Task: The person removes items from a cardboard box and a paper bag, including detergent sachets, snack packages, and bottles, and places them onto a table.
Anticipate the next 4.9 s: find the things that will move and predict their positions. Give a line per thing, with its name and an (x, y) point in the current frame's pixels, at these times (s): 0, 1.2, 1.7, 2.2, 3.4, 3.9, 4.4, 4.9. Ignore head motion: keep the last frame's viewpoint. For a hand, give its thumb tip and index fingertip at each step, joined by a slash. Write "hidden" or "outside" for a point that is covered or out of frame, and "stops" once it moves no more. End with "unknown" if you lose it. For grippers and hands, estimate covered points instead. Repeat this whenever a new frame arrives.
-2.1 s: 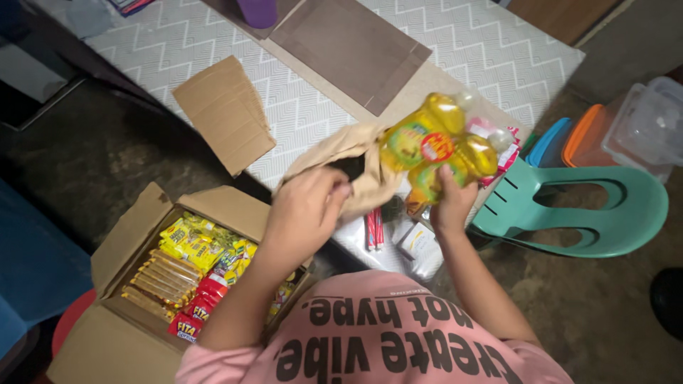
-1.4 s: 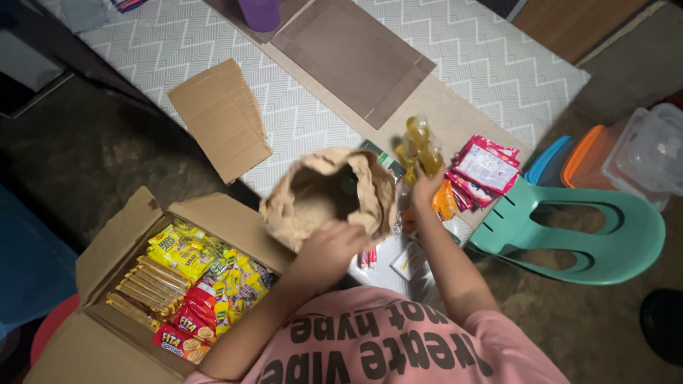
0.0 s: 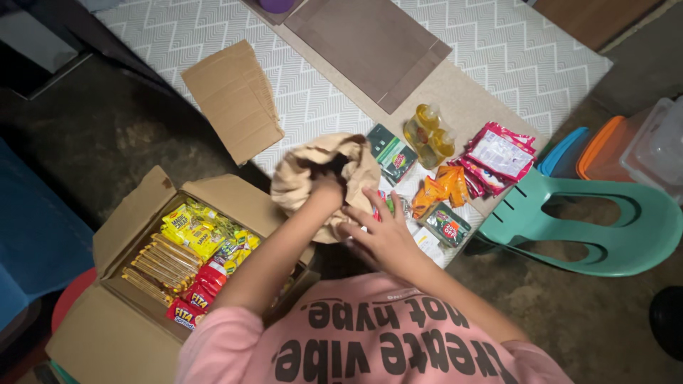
brown paper bag: (324, 183) (325, 161) (322, 198) (334, 176) (300, 124) (270, 111) (282, 119) (314, 135)
green dish soap bottle: hidden hidden hidden (338, 227) (426, 181) (375, 181) (374, 177) (381, 172)
left hand: (350, 189)/(346, 172) (350, 170)/(343, 143) (351, 199)/(339, 171) (335, 262)/(323, 205) (320, 193)/(297, 147) (283, 151)/(259, 119) (265, 144)/(218, 140) (332, 163)/(313, 156)
right hand: (351, 245)/(343, 225) (367, 249)/(353, 244) (376, 179)/(368, 175) (371, 164)/(358, 162) (428, 218)/(441, 197) (384, 185)/(378, 167) (372, 182)/(376, 157) (364, 179)/(374, 156)

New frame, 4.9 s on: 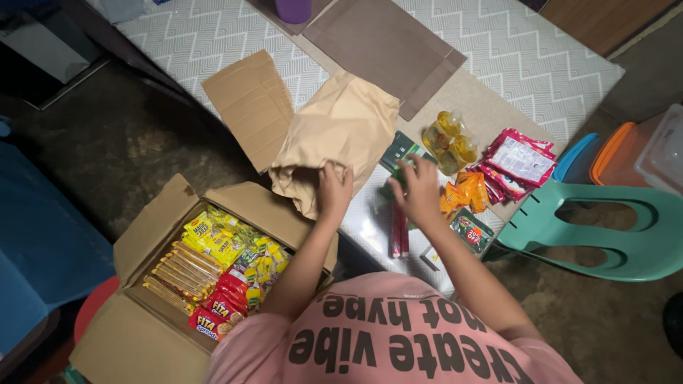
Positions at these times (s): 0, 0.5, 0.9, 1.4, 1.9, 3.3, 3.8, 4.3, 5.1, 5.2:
brown paper bag: (334, 141) (340, 141) (328, 178) (329, 174) (337, 144) (599, 233) (587, 225) (583, 216) (575, 216) (567, 216)
left hand: (352, 168)/(333, 161) (394, 191)/(398, 181) (388, 211)/(388, 184) (379, 249)/(395, 216) (299, 194)/(289, 170) (541, 262)/(526, 235) (526, 253)/(538, 234) (524, 262)/(529, 255) (546, 242)/(569, 232) (542, 240)/(557, 232)
right hand: (387, 182)/(398, 160) (398, 157)/(393, 147) (392, 163)/(378, 172) (399, 188)/(389, 186) (401, 226)/(397, 189) (573, 291)/(598, 280) (590, 258)/(617, 252) (581, 244)/(604, 235) (564, 247)/(583, 231) (568, 245)/(586, 228)

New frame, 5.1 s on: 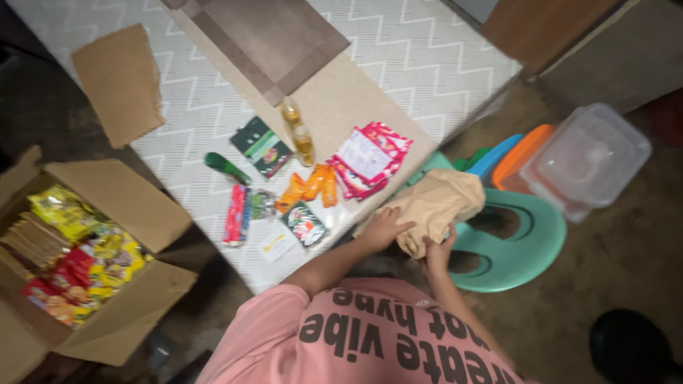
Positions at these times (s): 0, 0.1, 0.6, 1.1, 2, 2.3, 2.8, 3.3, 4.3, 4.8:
brown paper bag: (429, 207) (427, 207) (441, 193) (426, 191) stops
pink detergent sachets with white back label: (366, 157) (366, 157) (366, 157) (366, 157) (371, 160) (370, 165) (360, 164) (352, 165) (355, 158) (382, 139)
pink Surf detergent sachet bundle: hidden hidden hidden hidden hidden hidden hidden (402, 153) (309, 192) (287, 190)
left hand: (397, 231)/(418, 222) (400, 229)/(417, 222) (415, 239)/(421, 227) (354, 207)/(354, 197) (365, 154)/(354, 141) (366, 166)/(344, 139) (352, 155)/(357, 163) (361, 165)/(356, 174) (295, 200)/(305, 191) (267, 199)/(290, 184)
right hand: (423, 237)/(446, 223) (427, 236)/(450, 220) (427, 210)/(429, 197) (378, 166)/(370, 157) (408, 156)/(422, 151) (390, 134)/(412, 131) (367, 139)/(380, 143) (403, 150)/(402, 139) (363, 143)/(363, 159) (388, 147)/(386, 139)

